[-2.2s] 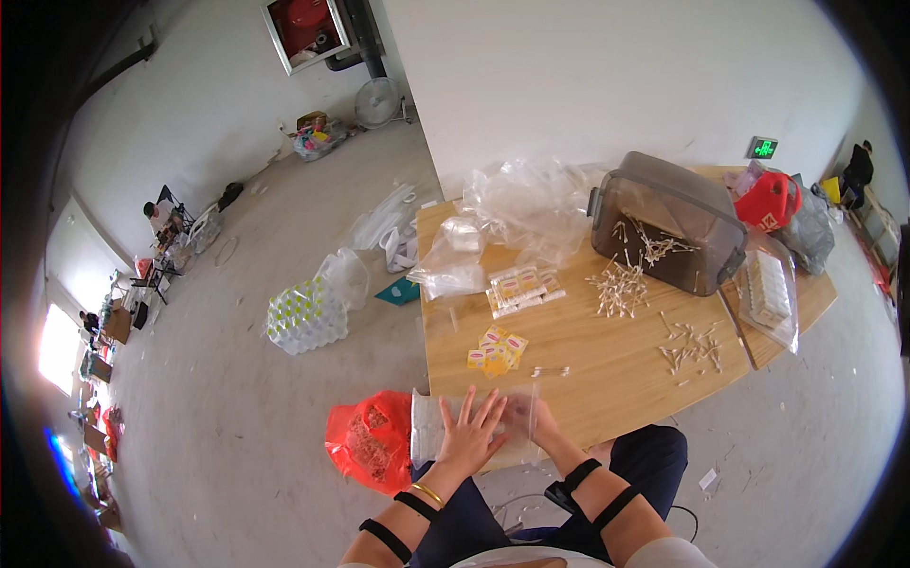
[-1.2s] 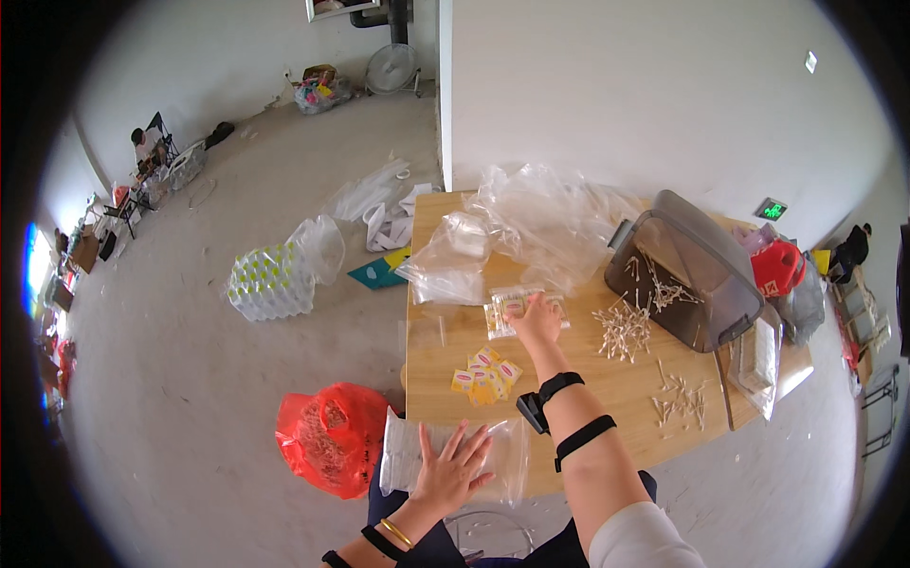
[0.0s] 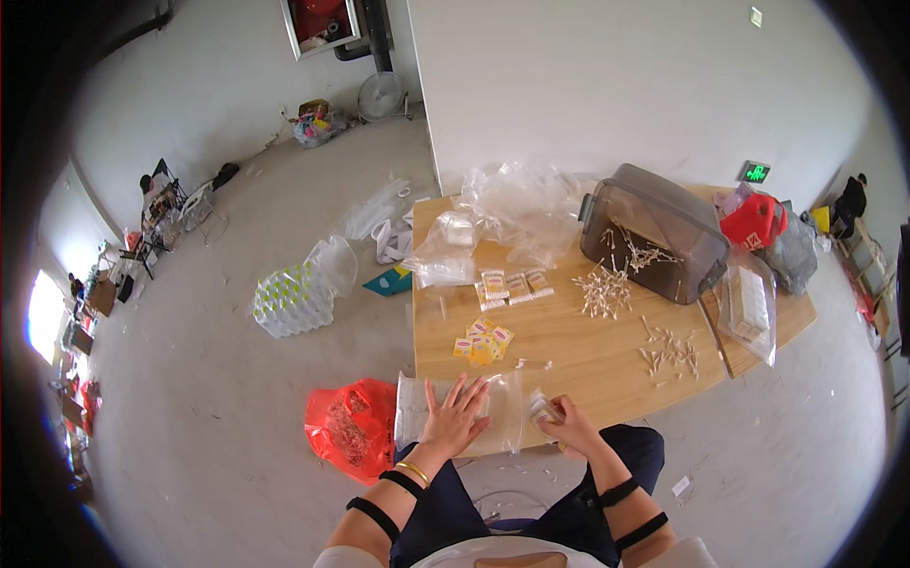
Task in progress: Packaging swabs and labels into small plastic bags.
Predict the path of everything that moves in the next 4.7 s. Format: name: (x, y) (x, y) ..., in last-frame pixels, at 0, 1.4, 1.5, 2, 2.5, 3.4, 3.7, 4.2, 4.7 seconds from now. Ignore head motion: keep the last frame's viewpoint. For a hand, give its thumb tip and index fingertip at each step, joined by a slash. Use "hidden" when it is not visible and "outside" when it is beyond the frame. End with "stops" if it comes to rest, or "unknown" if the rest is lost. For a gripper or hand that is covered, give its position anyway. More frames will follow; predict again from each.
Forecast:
bunch of small labeled swab packets: (543, 409) (472, 414) (473, 412) hidden hidden hidden hidden hidden hidden
bunch of small labeled swab packets: (492, 288) (492, 288) (492, 288) (492, 288) (492, 288) (492, 288) (492, 291) (491, 283) (568, 390)
left hand: (491, 420)/(486, 386) (470, 433)/(458, 397) (474, 437)/(458, 394) (472, 432)/(459, 392) (465, 428)/(469, 397) (480, 436)/(476, 403) (481, 439)/(479, 408) (481, 437)/(484, 405) (475, 428)/(478, 399)
right hand: (540, 421)/(550, 403) (472, 429)/(475, 416) (471, 431)/(472, 421) (471, 415)/(473, 398) (476, 428)/(471, 420) (515, 298)/(520, 299) (498, 288)/(519, 285) (490, 299)/(507, 282) (568, 406)/(579, 390)

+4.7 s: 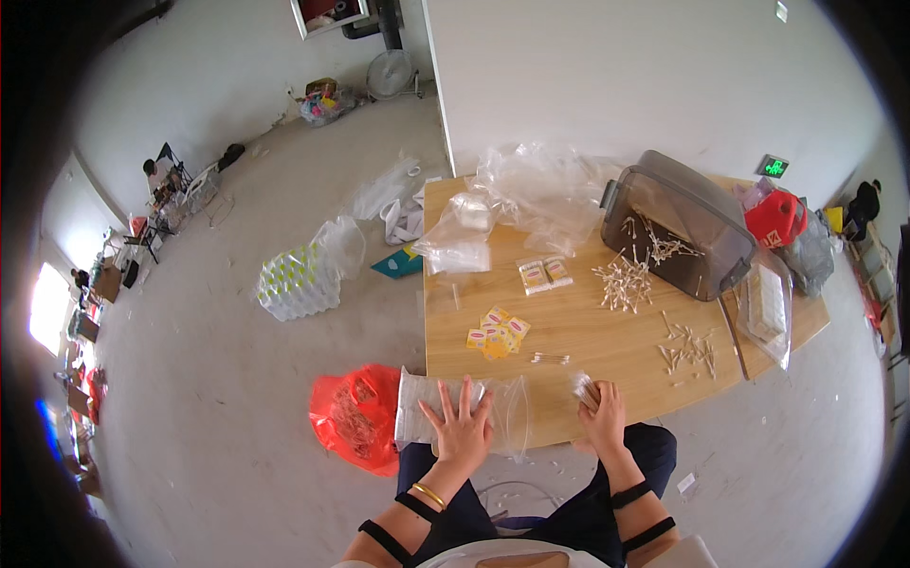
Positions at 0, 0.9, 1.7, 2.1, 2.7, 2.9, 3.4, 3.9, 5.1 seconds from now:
large clear zip bag of swab packets: (458, 412) (460, 409) (462, 410) (463, 415) (465, 415) (465, 414) (463, 410) (455, 402) (545, 420)
bunch of small labeled swab packets: (586, 389) (508, 405) hidden hidden hidden hidden hidden hidden hidden
bunch of small labeled swab packets: (545, 275) (545, 275) (545, 275) (545, 275) (535, 271) (530, 279) (553, 415) (506, 423) (551, 429)
left hand: (486, 424)/(491, 394) (503, 429)/(497, 391) (499, 432)/(500, 400) (502, 440)/(503, 407) (508, 444)/(508, 410) unknown
right hand: (584, 403)/(595, 388) (500, 411)/(496, 391) (521, 396)/(519, 383) (564, 277)/(574, 275) (527, 288)/(542, 281) (533, 301)/(547, 283) (552, 418)/(558, 399) (502, 433)/(498, 421) (545, 388)/(561, 370)

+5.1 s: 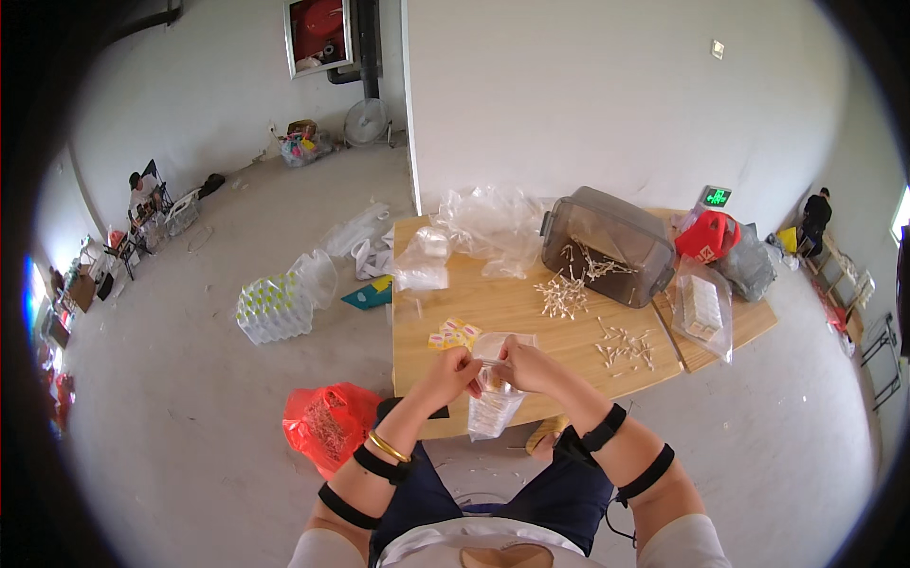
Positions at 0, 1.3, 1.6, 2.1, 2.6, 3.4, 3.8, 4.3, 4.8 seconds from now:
large clear zip bag of swab packets: (493, 395) (486, 389) (479, 390) (481, 379) (498, 376) (496, 386) (497, 388) (484, 387) (487, 387)
left hand: (482, 361)/(473, 373) (468, 388)/(450, 360) (456, 379)/(440, 355) (445, 360)/(429, 343) (488, 379)/(482, 350) (505, 369)/(489, 370) (487, 377)/(500, 354) (493, 373)/(475, 362) (488, 363)/(482, 355)
right hand: (491, 367)/(505, 356) (484, 397)/(486, 373) (476, 395)/(481, 384) (522, 368)/(530, 383) (529, 336)/(528, 353) (515, 339)/(518, 339) (506, 335)/(507, 336) (493, 325)/(493, 329) (501, 358)/(510, 359)

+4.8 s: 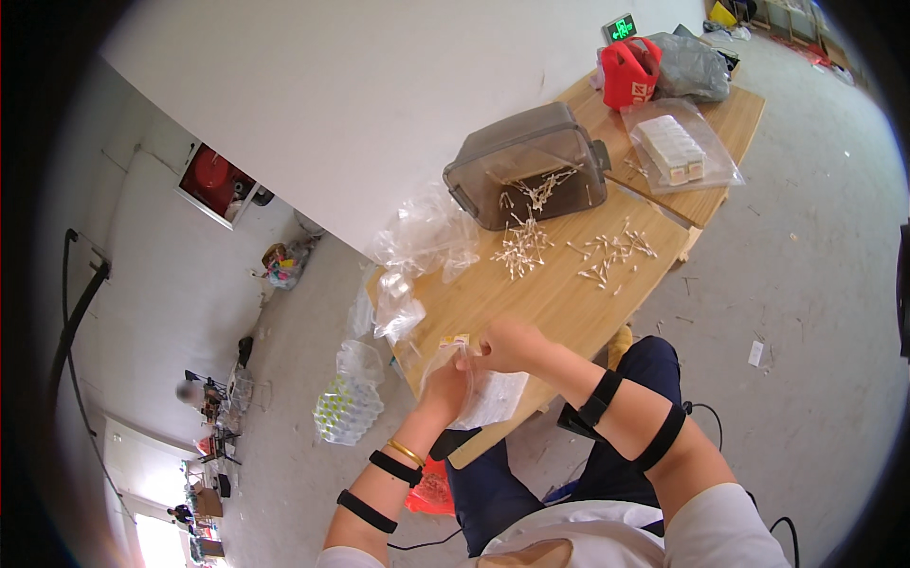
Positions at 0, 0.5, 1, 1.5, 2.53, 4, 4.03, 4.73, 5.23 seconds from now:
large clear zip bag of swab packets: (483, 392) (483, 388) (484, 388) (429, 344) (450, 278) (458, 280) stops
small empty clear plastic bag: (407, 354) (407, 354) (407, 354) (407, 354) (407, 354) (505, 395) (505, 394) (485, 412) (482, 413)
left hand: (475, 369)/(470, 363) (486, 407)/(482, 401) (473, 389)/(458, 380) (391, 324)/(381, 328) (486, 308)/(486, 299) (496, 446)/(485, 422) (493, 447)/(484, 425) (451, 435)/(453, 435) (452, 445)/(450, 448)
right hand: (466, 367)/(486, 356) (479, 364)/(492, 365) (485, 354)/(499, 370) (514, 332)/(530, 346) (539, 374)/(547, 382) (489, 404)/(495, 401) (489, 404)/(495, 401) (466, 431)/(467, 423) (462, 425)/(468, 422)

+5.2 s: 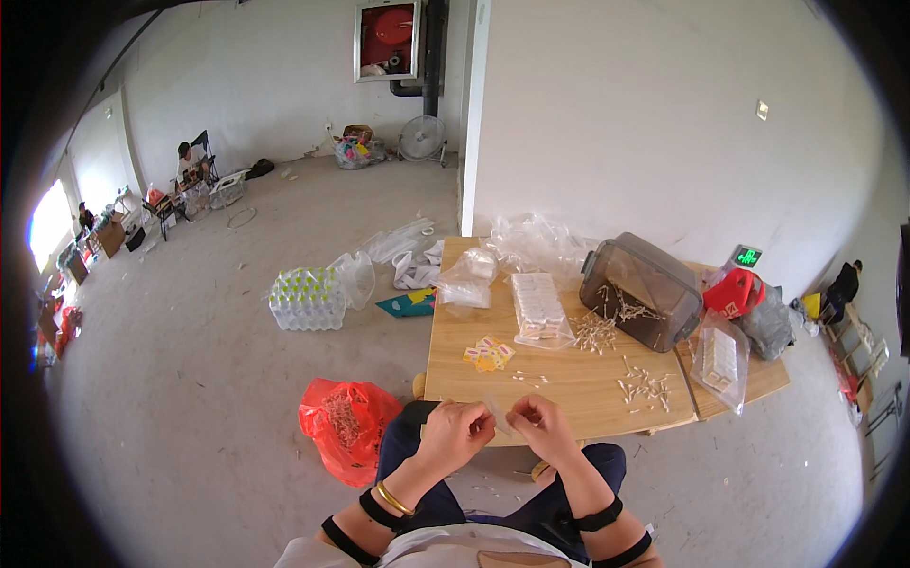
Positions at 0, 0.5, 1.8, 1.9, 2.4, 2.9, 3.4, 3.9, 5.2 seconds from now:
small empty clear plastic bag: (498, 416) (504, 413) (496, 450) (494, 449) (511, 448) (553, 443) hidden hidden hidden
bunch of cotton swabs: (594, 334) (594, 334) (594, 334) (594, 334) (594, 334) (594, 334) (594, 334) (595, 336) (551, 387)
left hand: (492, 424)/(485, 425) (512, 444)/(500, 384) (408, 435)/(407, 405) (411, 435)/(411, 404) (454, 440)/(452, 399) (532, 415)/(525, 380) (526, 430)/(519, 395) (527, 434)/(529, 403) (548, 410)/(543, 365)
right hand: (509, 414)/(513, 416) (509, 420)/(508, 421) (504, 443)/(502, 449) (502, 443)/(500, 450) (514, 441)/(515, 445) (554, 433)/(552, 437) (583, 373)/(586, 374) (580, 355)/(593, 352) (557, 388)/(555, 380)

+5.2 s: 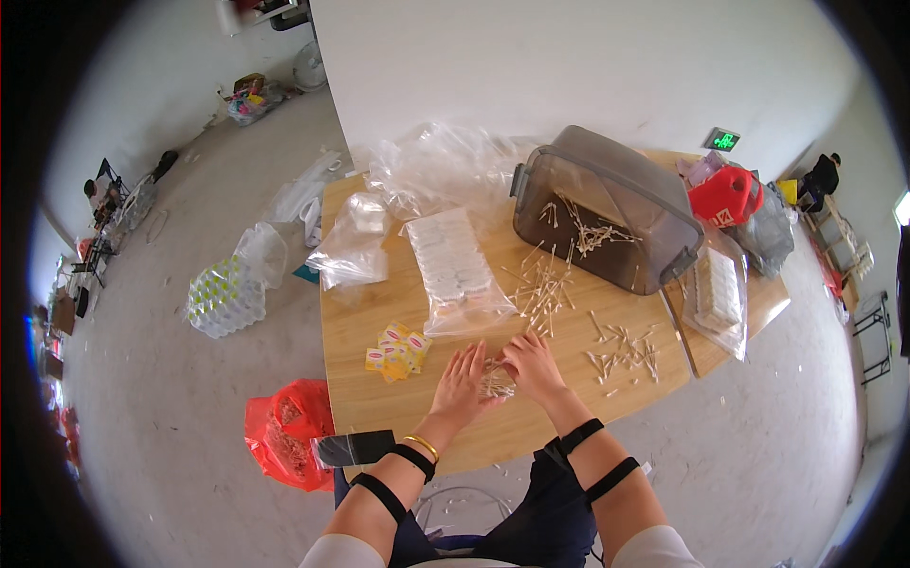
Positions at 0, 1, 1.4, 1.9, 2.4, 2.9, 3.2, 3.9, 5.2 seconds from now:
bunch of cotton swabs: (496, 381) (488, 385) (484, 390) (478, 389) (488, 383) (490, 386) (487, 386) (496, 392) (490, 393)
left hand: (502, 399)/(483, 343) (469, 395)/(478, 361) (474, 407)/(475, 369) (477, 412)/(464, 366) (482, 407)/(466, 363) (482, 399)/(475, 344) (482, 404)/(471, 357) (489, 418)/(474, 375) (492, 427)/(473, 380)
right hand: (509, 367)/(504, 358) (487, 406)/(500, 362) (481, 402)/(488, 369) (475, 385)/(479, 377) (493, 355)/(493, 352) (506, 369)/(501, 361) (513, 367)/(507, 358) (520, 375)/(519, 364) (521, 375)/(523, 367)

